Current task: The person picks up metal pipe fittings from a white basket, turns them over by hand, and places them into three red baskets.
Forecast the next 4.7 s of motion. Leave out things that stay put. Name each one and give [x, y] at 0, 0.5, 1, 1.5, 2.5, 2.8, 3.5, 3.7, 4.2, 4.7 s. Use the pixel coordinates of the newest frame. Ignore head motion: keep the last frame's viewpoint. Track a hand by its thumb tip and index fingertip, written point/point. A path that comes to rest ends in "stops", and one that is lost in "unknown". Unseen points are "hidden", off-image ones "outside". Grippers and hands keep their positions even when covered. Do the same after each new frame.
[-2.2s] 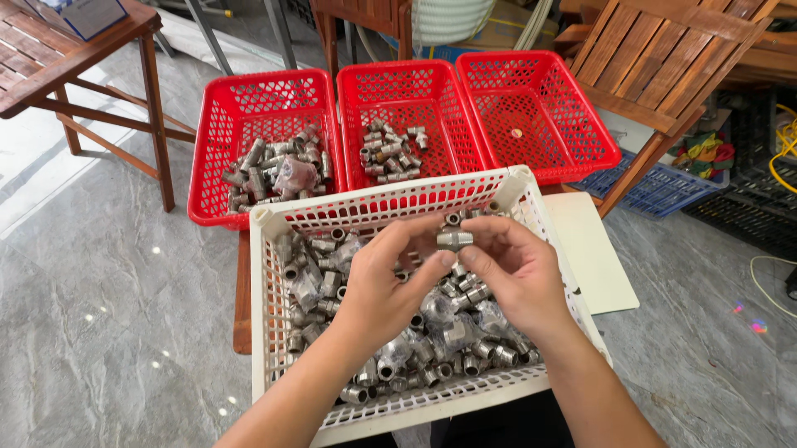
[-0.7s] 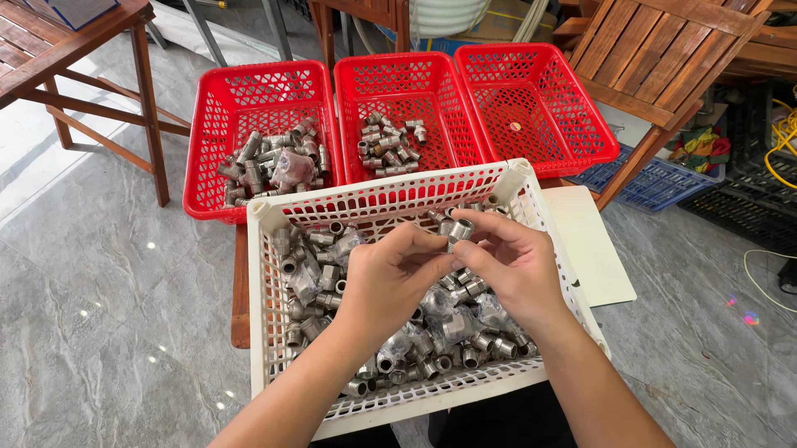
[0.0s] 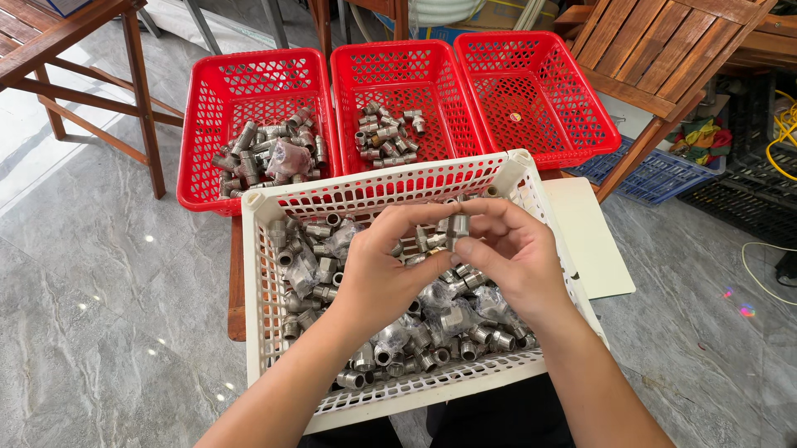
silver hex pipe nipple: [458, 229] [450, 227] [460, 229] [462, 224] [454, 236] [451, 222] [412, 106] [400, 108] [398, 108] [407, 106]
left hand: [456, 252]/[446, 205] [457, 246]/[443, 208] [446, 234]/[451, 218] [461, 249]/[453, 201] [456, 247]/[445, 218] [448, 235]/[443, 209] [405, 127]/[412, 98] [395, 121]/[402, 103] [378, 129]/[380, 118] [397, 209]/[397, 210]
right hand: [464, 245]/[465, 210] [457, 240]/[454, 209] [447, 245]/[452, 210] [461, 244]/[464, 206] [442, 248]/[448, 221] [457, 229]/[456, 209] [420, 126]/[417, 98] [408, 121]/[403, 101] [411, 109]/[399, 107] [414, 185]/[404, 184]

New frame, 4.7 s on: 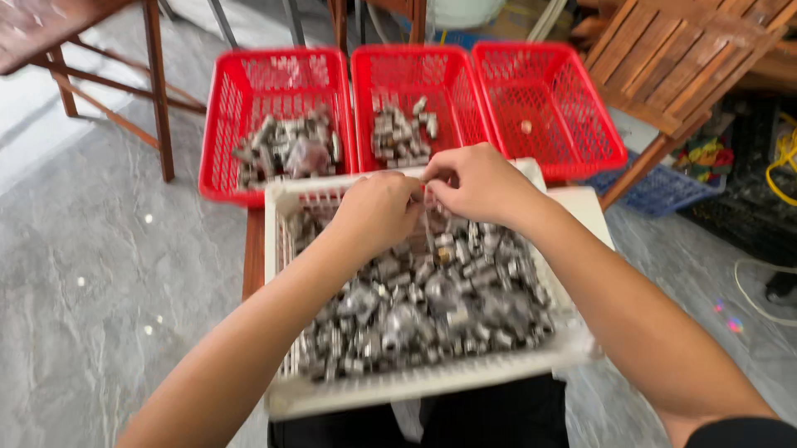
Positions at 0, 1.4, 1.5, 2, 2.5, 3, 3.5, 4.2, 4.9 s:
left hand: [413, 209]/[413, 209] [440, 248]/[438, 224] [443, 249]/[445, 225] [443, 253]/[447, 228] [443, 253]/[444, 232] [443, 254]/[445, 229] [446, 254]/[445, 229] [443, 252]/[438, 226] [454, 260]/[438, 229]
right hand: [433, 187]/[423, 186] [455, 249]/[455, 218] [461, 243]/[452, 225] [462, 249]/[454, 227] [462, 249]/[456, 233] [462, 250]/[456, 230] [460, 245]/[454, 230] [453, 250]/[456, 224] [454, 252]/[448, 228]

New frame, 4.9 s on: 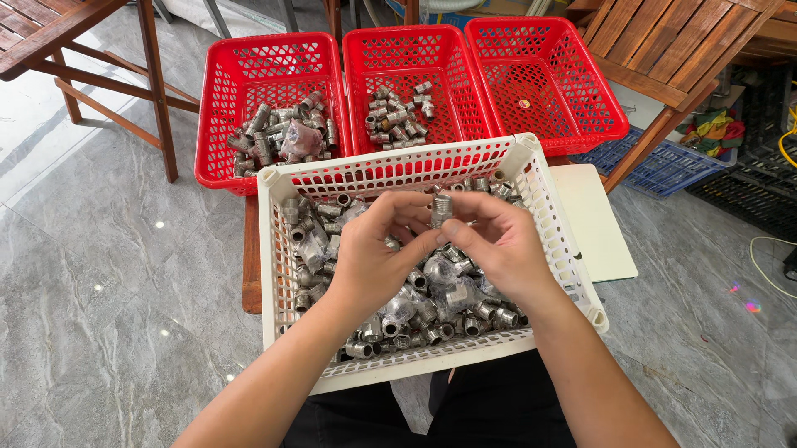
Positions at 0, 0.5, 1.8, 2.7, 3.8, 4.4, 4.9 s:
silver hex pipe nipple: [441, 210] [433, 212] [425, 139] [417, 133] [424, 138] stops
left hand: [444, 231]/[427, 201] [441, 226]/[428, 192] [428, 148]/[417, 98] [406, 133]/[413, 108] [408, 137]/[408, 115] [425, 157]/[422, 122] [425, 151]/[418, 124]
right hand: [445, 225]/[439, 201] [440, 225]/[436, 193] [435, 141]/[423, 126] [426, 144]/[420, 128] [424, 164]/[426, 127] [432, 146]/[419, 137] [422, 165]/[421, 139]

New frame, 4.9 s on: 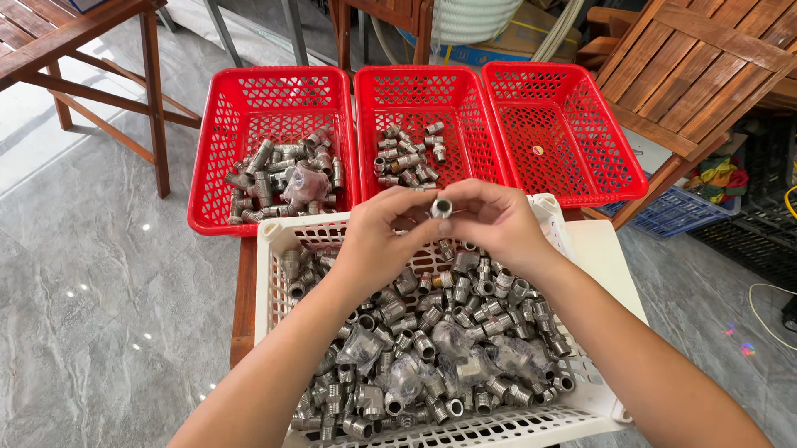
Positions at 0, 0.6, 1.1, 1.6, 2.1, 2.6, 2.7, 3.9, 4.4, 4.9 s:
silver hex pipe nipple: [441, 208] [440, 208] [443, 199] [441, 171] hidden hidden hidden hidden hidden hidden
left hand: [445, 220]/[437, 189] [438, 210]/[432, 187] [438, 212]/[430, 183] [442, 254]/[445, 253] [433, 280]/[433, 269] [435, 291]/[435, 259] [436, 289]/[434, 265] [432, 216]/[428, 196] [440, 210]/[437, 191] [442, 211]/[439, 190]
right hand: [438, 228]/[438, 200] [440, 227]/[440, 197] [449, 210]/[449, 186] [445, 183]/[445, 161] [432, 191]/[430, 171] [432, 167]/[429, 160] [435, 159]/[430, 152] [448, 209]/[444, 198] [454, 206]/[446, 184] [452, 212]/[449, 185]

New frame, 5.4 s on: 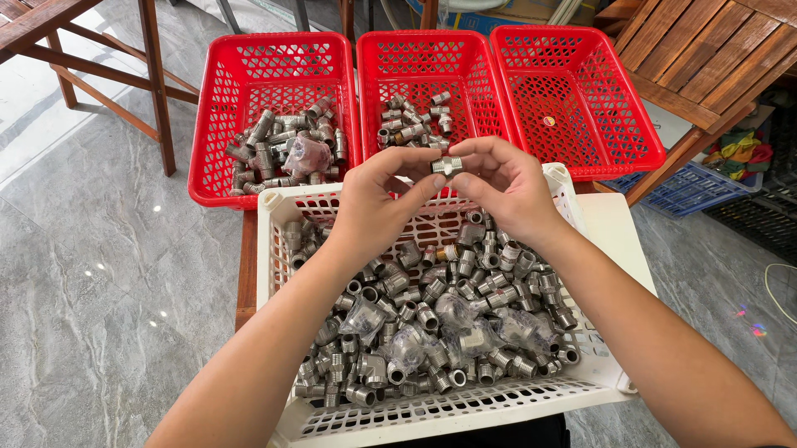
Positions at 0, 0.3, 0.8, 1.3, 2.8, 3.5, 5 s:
short silver hex fitting: [447, 165] [451, 169] [455, 171] [450, 173] [416, 124] hidden hidden
brass and silver fitting with white tape: [446, 253] [446, 253] [446, 253] [446, 253] [446, 253] hidden [444, 193]
left hand: [444, 179]/[439, 154] [439, 182]/[438, 165] [441, 176]/[445, 170] [447, 195]/[451, 161] [408, 134]/[409, 123] [426, 202]/[418, 202] [442, 208]/[435, 178]
right hand: [455, 180]/[454, 152] [452, 179]/[448, 151] [447, 189]/[451, 161] [444, 197]/[447, 165] [421, 142]/[419, 125] [443, 257]/[451, 240] [450, 207]/[448, 181]

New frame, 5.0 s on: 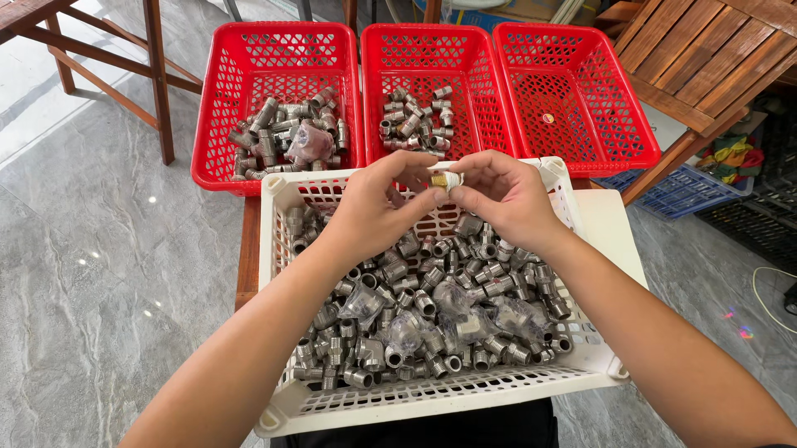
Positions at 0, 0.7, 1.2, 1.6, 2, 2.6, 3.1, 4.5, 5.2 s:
brass and silver fitting with white tape: [446, 180] [447, 179] [450, 179] [452, 182] [454, 181] [451, 179] [444, 186] [429, 109] hidden
left hand: [445, 193]/[438, 164] [441, 187]/[439, 167] [440, 186]/[439, 168] [445, 199]/[439, 169] [441, 184]/[439, 167] [437, 198]/[451, 161] [449, 204]/[441, 169] [416, 126]/[423, 117] [425, 224]/[428, 230]
right hand: [451, 194]/[450, 168] [456, 189]/[449, 169] [455, 191]/[450, 173] [461, 180]/[449, 166] [447, 203]/[447, 172] [448, 205]/[451, 172] [461, 186]/[448, 171] [434, 130]/[427, 118] [457, 241]/[446, 237]

